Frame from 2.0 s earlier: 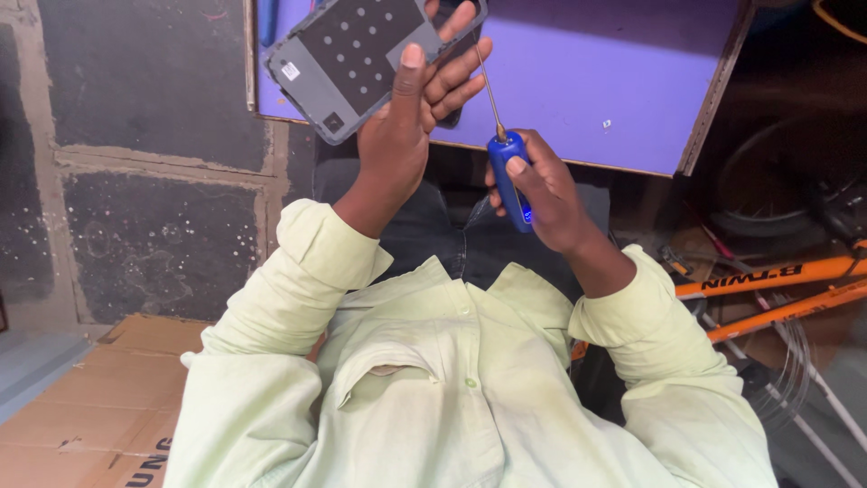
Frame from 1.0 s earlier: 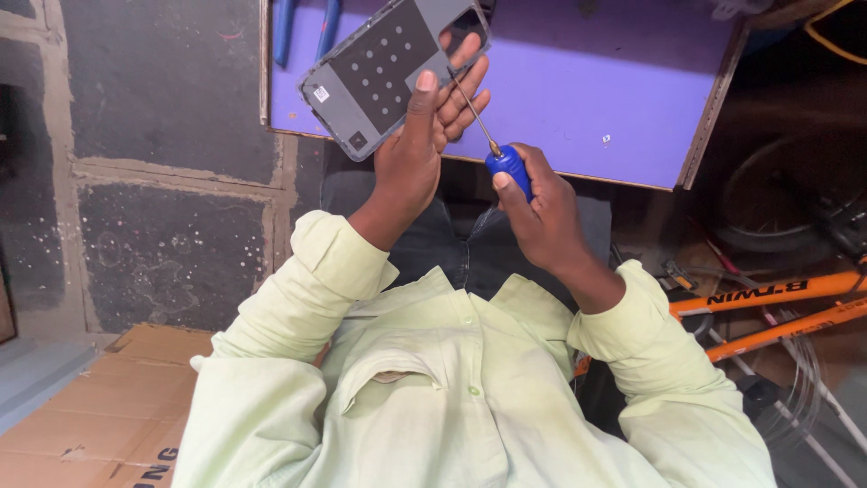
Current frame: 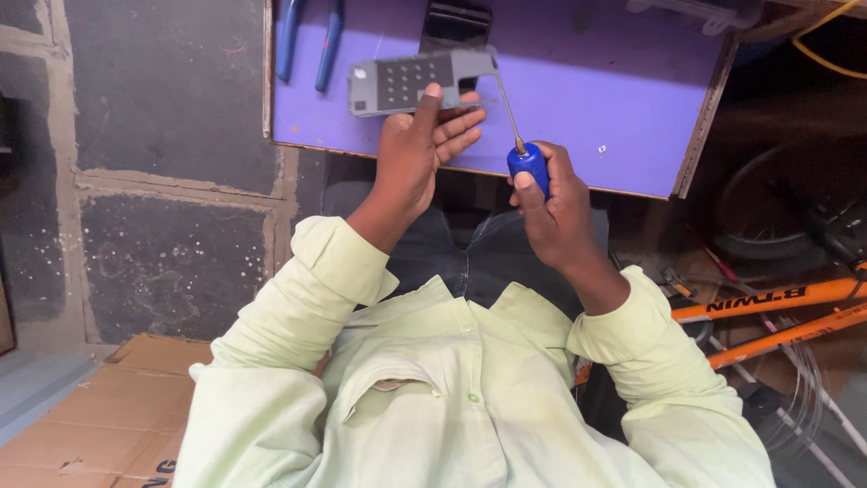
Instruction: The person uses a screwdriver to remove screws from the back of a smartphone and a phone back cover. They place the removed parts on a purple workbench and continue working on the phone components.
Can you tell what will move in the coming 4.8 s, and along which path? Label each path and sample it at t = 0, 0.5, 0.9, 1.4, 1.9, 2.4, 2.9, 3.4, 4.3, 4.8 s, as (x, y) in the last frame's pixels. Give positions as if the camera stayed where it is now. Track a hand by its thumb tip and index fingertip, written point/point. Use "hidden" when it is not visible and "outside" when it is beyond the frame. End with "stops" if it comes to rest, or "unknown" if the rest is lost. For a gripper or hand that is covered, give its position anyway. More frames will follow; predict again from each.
gray phone back cover: (420, 81) (422, 63) (419, 55) (426, 52) (426, 52) (426, 52) (426, 52) (416, 72) (432, 71) (493, 103)
blue electric screwdriver: (527, 167) (535, 157) (544, 167) (537, 203) (585, 189) (566, 186) (515, 132) (482, 154) (532, 172) (536, 163)
left hand: (432, 87)/(461, 95) (474, 119)/(466, 76) (444, 127)/(449, 112) (415, 162)/(419, 147) (201, 145)/(197, 142) (250, 161)/(225, 178) (411, 106)/(400, 133) (406, 95)/(424, 94) (411, 103)/(400, 73) (459, 137)/(496, 123)
right hand: (518, 173)/(521, 150) (523, 165)/(540, 139) (532, 182)/(539, 149) (531, 219)/(527, 197) (576, 199)/(566, 178) (562, 190)/(555, 178) (522, 108)/(501, 94) (488, 130)/(461, 123) (539, 169)/(522, 143) (553, 151)/(521, 122)

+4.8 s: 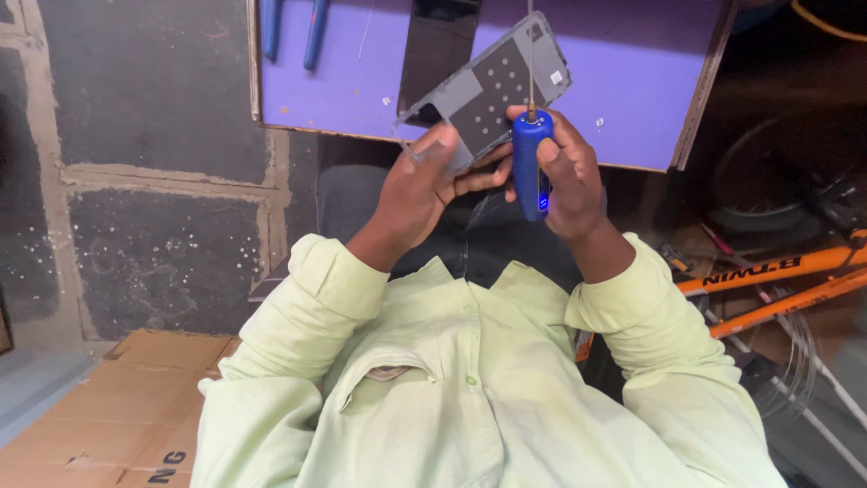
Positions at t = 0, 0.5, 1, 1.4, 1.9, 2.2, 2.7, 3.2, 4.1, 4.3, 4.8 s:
gray phone back cover: (485, 92) (406, 44) stops
blue electric screwdriver: (532, 156) (498, 174) (497, 161) (504, 155) (501, 161) (501, 160) (500, 162) (504, 157) (508, 150) stops
left hand: (449, 131)/(488, 114) (358, 89)/(400, 52) (362, 91)/(396, 52) stops
right hand: (550, 143)/(515, 112) (493, 186)/(493, 148) (487, 172)/(494, 136) (494, 166)/(502, 130) (492, 171)/(499, 133) (490, 171)/(499, 133) (491, 173)/(497, 135) (493, 168)/(501, 130) (498, 163)/(508, 124) stops

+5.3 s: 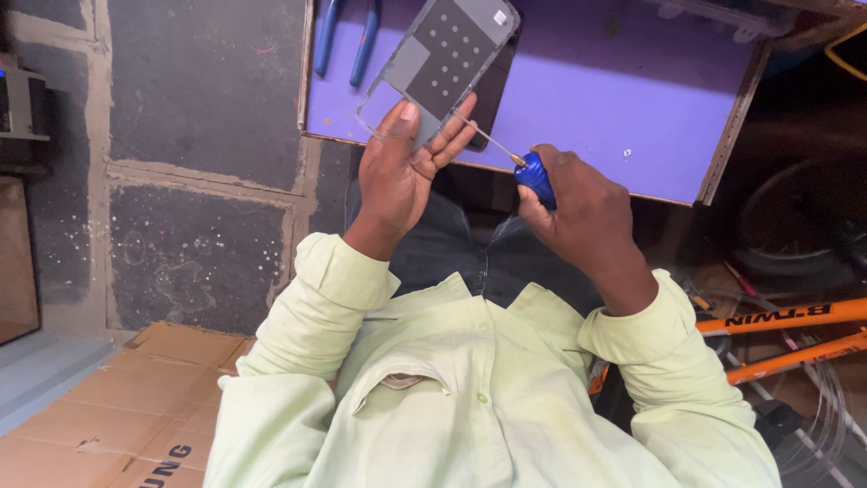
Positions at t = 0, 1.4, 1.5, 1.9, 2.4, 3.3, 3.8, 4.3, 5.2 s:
blue electric screwdriver: (534, 176) (538, 173) (538, 173) (536, 176) (536, 178) (539, 172) (537, 174) (536, 174) (564, 157)
right hand: (522, 188)/(537, 150) (526, 184)/(542, 145) (525, 186)/(541, 146) (524, 188)/(540, 149) (523, 190)/(538, 153) (528, 181)/(544, 144) (526, 185)/(541, 146) (523, 186)/(540, 146) (550, 167)/(571, 129)

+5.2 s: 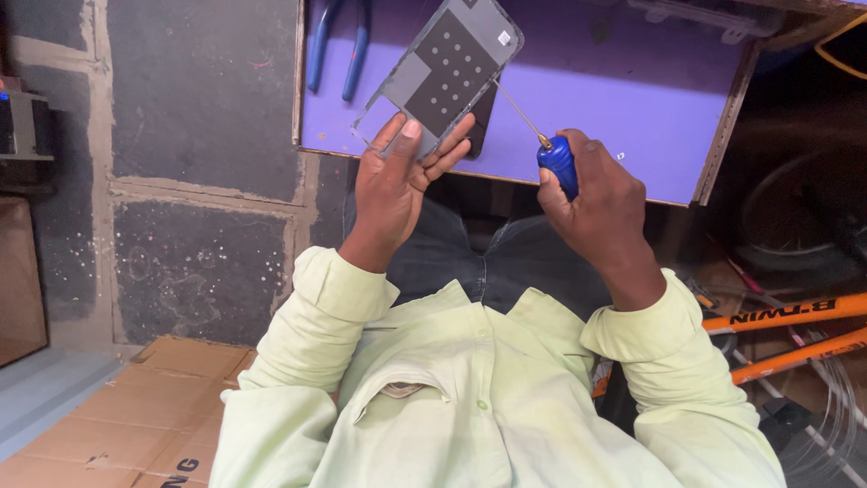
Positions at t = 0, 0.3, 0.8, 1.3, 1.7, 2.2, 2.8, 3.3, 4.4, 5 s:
gray phone back cover: (439, 81) (438, 82) (440, 83) (440, 83) (438, 83) (446, 83) (456, 84) (491, 132) (356, 73) (338, 69)
blue electric screwdriver: (557, 161) (560, 158) (571, 154) (576, 149) (571, 152) (576, 147) (614, 135) (576, 176) (499, 201) (516, 194)
right hand: (544, 172)/(563, 134) (548, 168)/(566, 132) (558, 161)/(577, 127) (560, 157)/(584, 121) (558, 159)/(579, 124) (563, 155)/(585, 118) (596, 131)/(605, 111) (560, 157)/(570, 136) (496, 211)/(488, 180) (504, 208)/(514, 169)

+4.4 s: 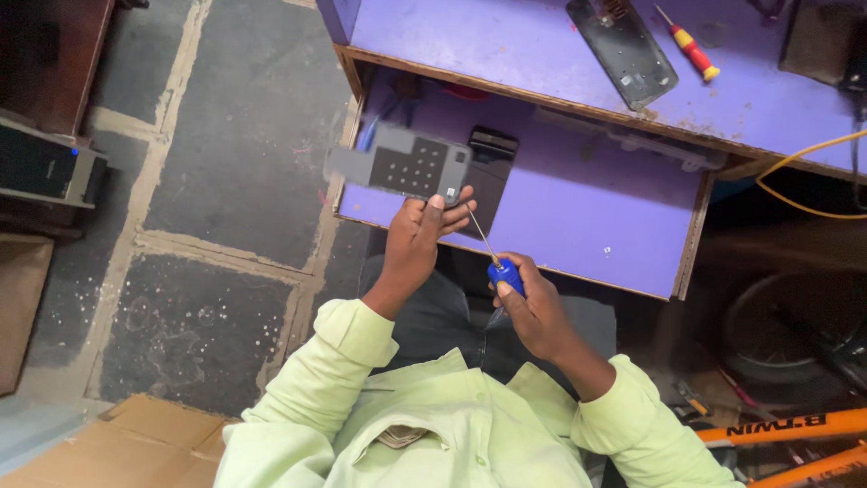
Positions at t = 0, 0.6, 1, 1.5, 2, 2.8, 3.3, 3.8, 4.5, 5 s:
gray phone back cover: (402, 163) (392, 159) (407, 172) (413, 172) (409, 173) (411, 174) (414, 175) (416, 176) (493, 184) (528, 165)
blue electric screwdriver: (505, 277) (520, 272) (518, 274) (511, 272) (519, 271) (520, 268) (522, 267) (533, 261) (547, 259) (538, 275)
left hand: (437, 194)/(458, 192) (432, 199)/(445, 210) (442, 205)/(451, 218) (439, 207)/(457, 210) (438, 205)/(455, 206) (440, 208)/(459, 210) (438, 210)/(460, 206) (440, 216)/(465, 204) (469, 218)/(471, 223) (458, 238)/(469, 225)
right hand: (503, 285)/(497, 259) (510, 283)/(521, 252) (508, 281)/(518, 250) (502, 282)/(511, 251) (511, 281)/(519, 250) (511, 278)/(521, 246) (511, 276)/(522, 246) (522, 268)/(534, 239) (533, 264)/(549, 236) (530, 289)/(532, 257)

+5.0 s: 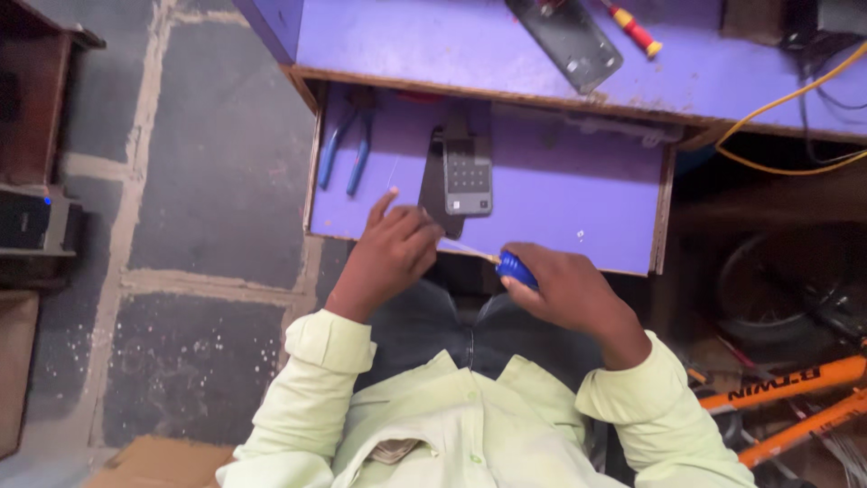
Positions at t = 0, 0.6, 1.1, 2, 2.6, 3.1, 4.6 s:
gray phone back cover: (467, 160) (467, 160) (467, 160) (467, 160) (467, 160) (466, 171) (445, 52)
blue electric screwdriver: (513, 268) (519, 292) (565, 317) (566, 274) (494, 220) (497, 226) (570, 222)
left hand: (431, 244)/(438, 229) (425, 266)/(431, 259) (303, 223)/(305, 229) (323, 270)/(305, 272) (471, 226)/(435, 179) (462, 229)/(446, 184) (437, 113)/(435, 111)
right hand: (508, 284)/(506, 251) (518, 304)/(511, 284) (559, 332)/(544, 313) (570, 257)/(554, 245) (475, 221)/(479, 199) (483, 223)/(476, 203) (560, 206)/(558, 197)

